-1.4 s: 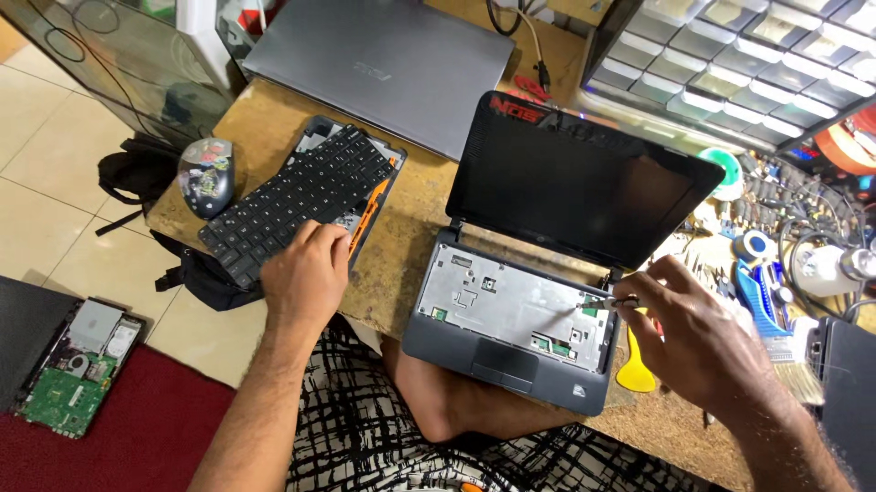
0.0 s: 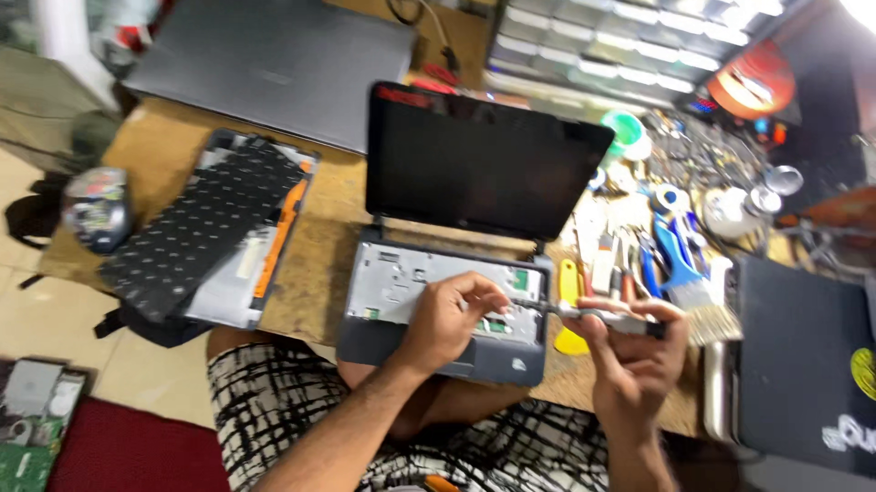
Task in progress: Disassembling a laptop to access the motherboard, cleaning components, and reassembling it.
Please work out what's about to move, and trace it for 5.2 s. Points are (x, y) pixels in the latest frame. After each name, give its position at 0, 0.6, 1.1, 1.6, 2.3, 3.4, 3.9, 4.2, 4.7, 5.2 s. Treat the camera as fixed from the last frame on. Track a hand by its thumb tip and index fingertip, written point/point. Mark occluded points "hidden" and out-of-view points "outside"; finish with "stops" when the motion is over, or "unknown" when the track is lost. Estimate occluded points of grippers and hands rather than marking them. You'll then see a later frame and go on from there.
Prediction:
silver and black screwdriver: (597, 316) (600, 321) (606, 323) (600, 311) (591, 308) hidden (561, 310) (568, 308) (572, 304) (582, 308)
left hand: (508, 299)/(504, 302) (510, 306)/(502, 308) (517, 314)/(509, 316) (530, 315)/(567, 301) (514, 322)/(558, 300) (569, 316)/(554, 300) (510, 300)/(520, 285) (382, 301)/(391, 291) (253, 261)/(261, 248) (268, 259)/(269, 260)
right hand: (593, 321)/(633, 313) (593, 329)/(634, 318) (594, 331)/(637, 317) (589, 315)/(604, 297) (580, 315)/(588, 299) (573, 305)/(578, 297) (563, 307)/(564, 301) (575, 310)/(562, 290) (570, 306)/(580, 291) (580, 311)/(569, 281)

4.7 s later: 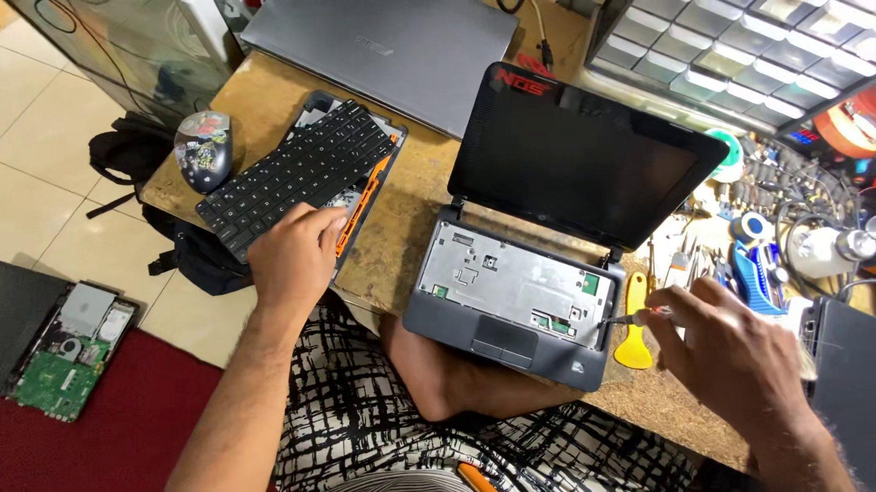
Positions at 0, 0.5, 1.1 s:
silver and black screwdriver: (646, 317) (660, 322) (720, 348)
right hand: (645, 318)/(655, 306) (657, 324)/(651, 293) (697, 352)/(741, 327)

